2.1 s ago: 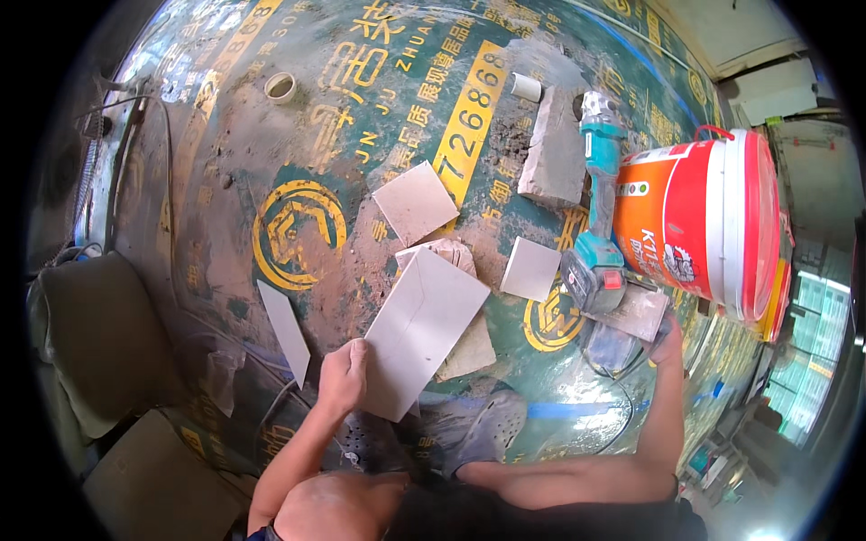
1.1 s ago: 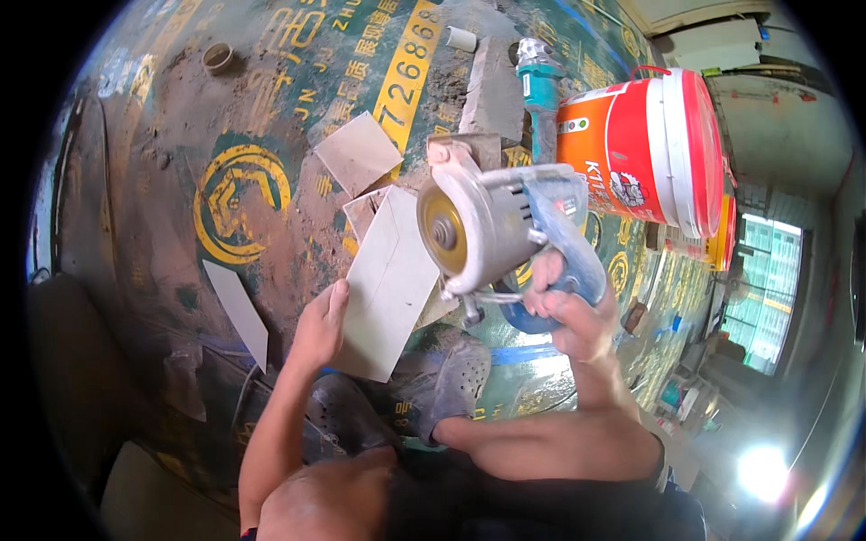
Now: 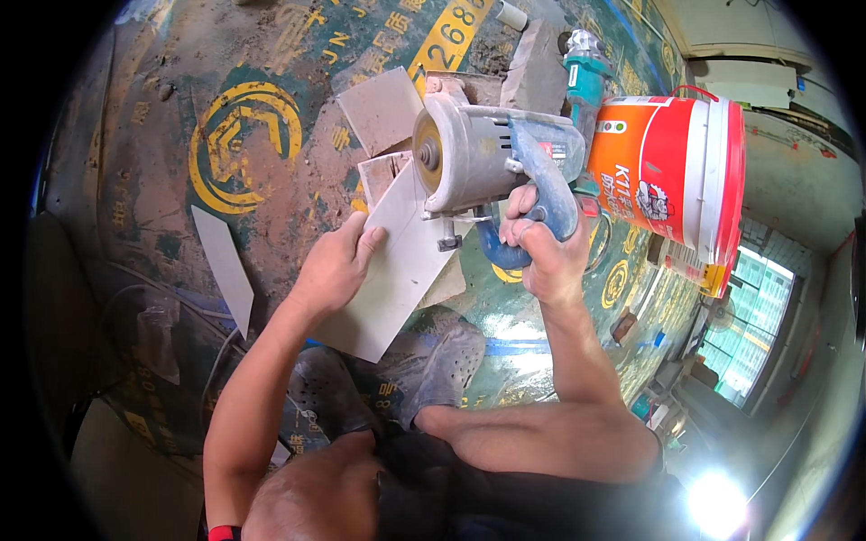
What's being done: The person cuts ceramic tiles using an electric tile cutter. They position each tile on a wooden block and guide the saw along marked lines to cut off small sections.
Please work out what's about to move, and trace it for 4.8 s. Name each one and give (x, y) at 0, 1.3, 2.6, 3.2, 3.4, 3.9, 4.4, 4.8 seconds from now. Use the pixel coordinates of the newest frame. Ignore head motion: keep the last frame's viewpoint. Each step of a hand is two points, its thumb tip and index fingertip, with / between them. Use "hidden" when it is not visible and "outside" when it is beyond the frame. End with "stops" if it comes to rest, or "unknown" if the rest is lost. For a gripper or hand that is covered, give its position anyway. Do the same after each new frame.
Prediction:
electric tile cutter with blue handle: (494, 169) (492, 169) (490, 173) (489, 180) (489, 183) (489, 188) (489, 198) (528, 233)
large pale ceramic tile: (386, 270) hidden (391, 270) (392, 272) (394, 272) (395, 272) (397, 274) (400, 250)

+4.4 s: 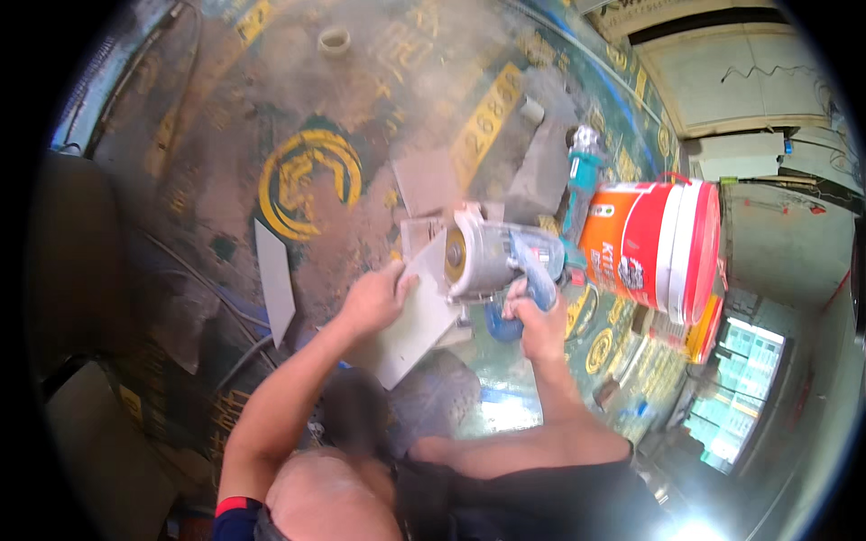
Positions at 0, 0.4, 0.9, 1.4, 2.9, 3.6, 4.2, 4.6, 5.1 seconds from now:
electric tile cutter with blue handle: (498, 262) (527, 292) (520, 264) (501, 253) (511, 279) (503, 277) stops
large pale ceramic tile: (415, 315) (420, 296) (430, 276) (426, 285) (416, 221) (410, 218) stops
left hand: (413, 279)/(401, 278) (400, 268)/(391, 278) (404, 249)/(397, 263) (406, 251)/(398, 259) (393, 224)/(387, 222) (408, 249)/(396, 239) stops
right hand: (518, 302)/(518, 291) (553, 337)/(555, 318) (533, 310)/(536, 298) (516, 293)/(517, 283) (528, 323)/(532, 310) (520, 322)/(524, 309) stops

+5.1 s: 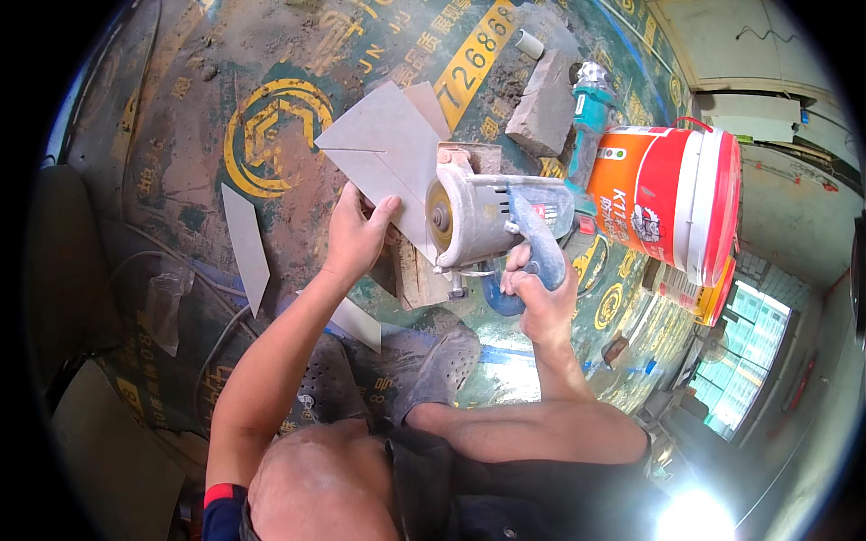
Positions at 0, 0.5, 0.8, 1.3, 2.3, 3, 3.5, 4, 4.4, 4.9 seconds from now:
electric tile cutter with blue handle: (497, 222) (497, 223) (497, 223) (495, 224) (492, 228) (493, 232) (493, 235) (490, 239) (493, 246) (521, 244)
large pale ceramic tile: (391, 162) (392, 162) (392, 161) (394, 159) (394, 161) (396, 160) (398, 159) (397, 160) (401, 159) (426, 243)
left hand: (394, 196)/(380, 190) (394, 197)/(381, 189) (395, 197)/(383, 191) (395, 198)/(384, 188) (395, 199)/(382, 194) (395, 198)/(382, 192) (397, 199)/(384, 191) (394, 200)/(381, 193) (396, 199)/(382, 186) (408, 239)/(398, 228)
right hand: (518, 273)/(520, 257) (518, 271)/(520, 255) (518, 270)/(520, 255) (520, 271)/(522, 256) (517, 273)/(518, 256) (517, 275)/(515, 261) (514, 281)/(514, 268) (510, 286)/(510, 272) (511, 296)/(512, 283) (550, 304)/(553, 283)

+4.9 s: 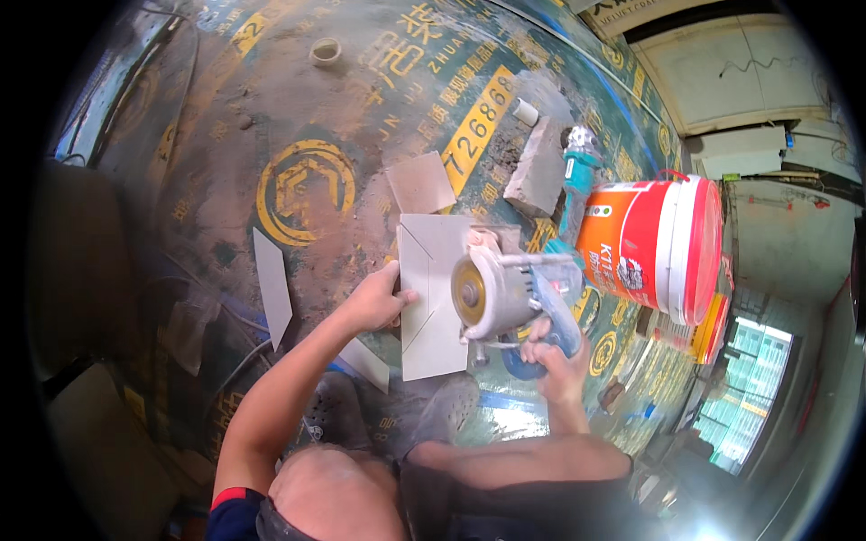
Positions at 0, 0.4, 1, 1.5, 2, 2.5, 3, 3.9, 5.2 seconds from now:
electric tile cutter with blue handle: (516, 296) (505, 276) (497, 268) (495, 269) (494, 267) (492, 268) (491, 270) (492, 273) (488, 291)
right hand: (541, 347)/(544, 330) (520, 321)/(521, 307) (515, 310)/(514, 299) (514, 310)/(513, 297) (512, 308)/(512, 296) (512, 308)/(511, 295) (511, 307)/(510, 295) (513, 309)/(511, 298) (507, 328)/(506, 319)

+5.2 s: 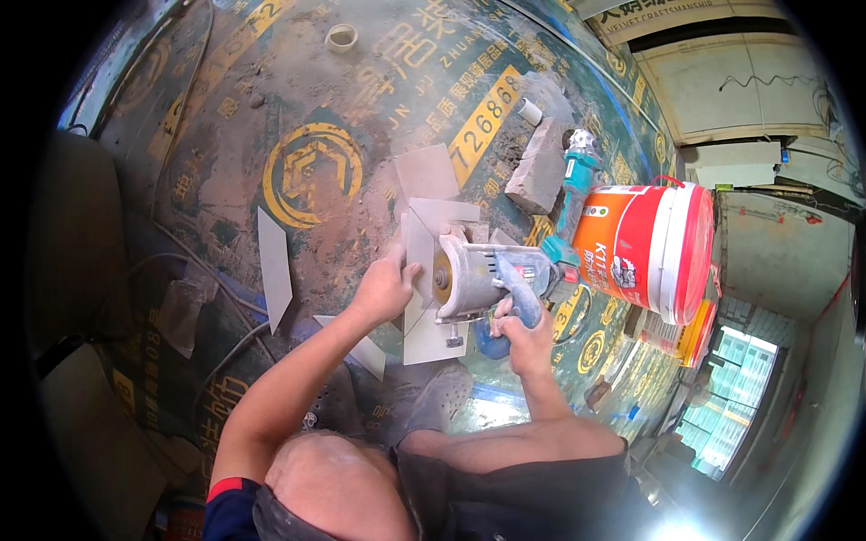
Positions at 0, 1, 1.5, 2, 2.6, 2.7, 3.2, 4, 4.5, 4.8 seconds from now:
electric tile cutter with blue handle: (487, 281) (483, 289) (516, 302) (537, 319) (530, 343) stops
large pale ceramic tile: (428, 284) (430, 283) (443, 281) (443, 281) (434, 278) (389, 264) (178, 161) (192, 159) stops
trapezoid tile strip: hidden hidden (384, 285) (308, 172) stops
trapezoid tile strip: (275, 269) (275, 269) (275, 269) (275, 269) (275, 269) (275, 269) (275, 269) (226, 208) (223, 231) (223, 231)
trapezoid tile strip: (363, 352) (363, 352) (363, 352) (363, 352) (363, 352) (363, 352) (363, 352) (363, 352) (363, 344) (390, 314)
left hand: (414, 267)/(407, 255) (413, 266)/(402, 262) (382, 277)/(394, 272) (303, 162)/(287, 159) (412, 208)/(394, 211) (322, 192)/(312, 202) (139, 242)/(140, 237) (224, 230)/(206, 219) (354, 355)/(370, 336) (366, 327)/(388, 309)
right hand: (505, 318)/(504, 309) (498, 328)/(499, 319) (559, 347)/(552, 315) (572, 360)/(565, 334) (571, 375)/(565, 361) stops

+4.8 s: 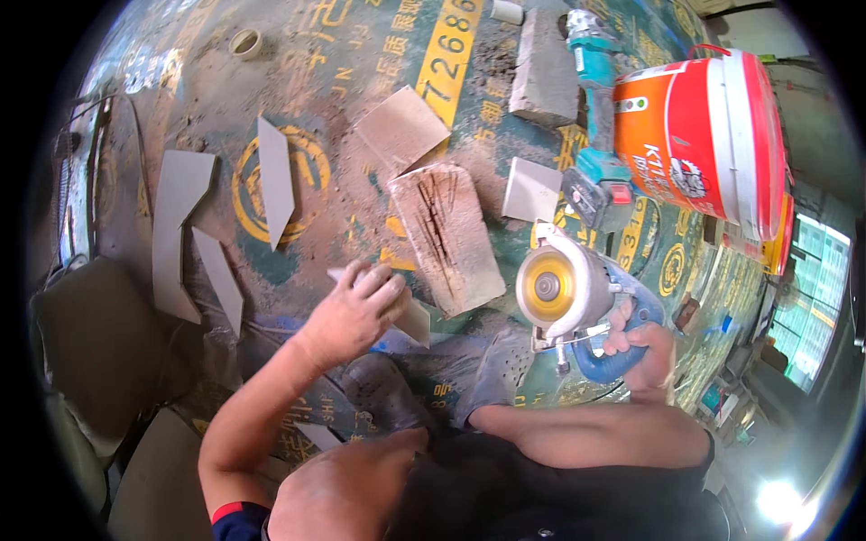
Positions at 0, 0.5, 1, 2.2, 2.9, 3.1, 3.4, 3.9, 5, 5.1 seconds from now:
electric tile cutter with blue handle: (578, 298) (611, 295) (600, 300) (497, 231) (485, 227) stops
trapezoid tile strip: (396, 308) (469, 265) (408, 275) (402, 270) stops
saw-scored wooden block: (448, 238) (448, 238) (396, 258) (390, 249) stops
left hand: (387, 321)/(405, 295) (460, 266)/(489, 254) (401, 297)/(422, 283) (414, 340)/(397, 254) stops
right hand: (638, 333)/(627, 310) (664, 338)/(655, 317) (654, 352)/(642, 320) (522, 292)/(523, 272) (510, 289)/(512, 266) (511, 286)/(511, 268) stops

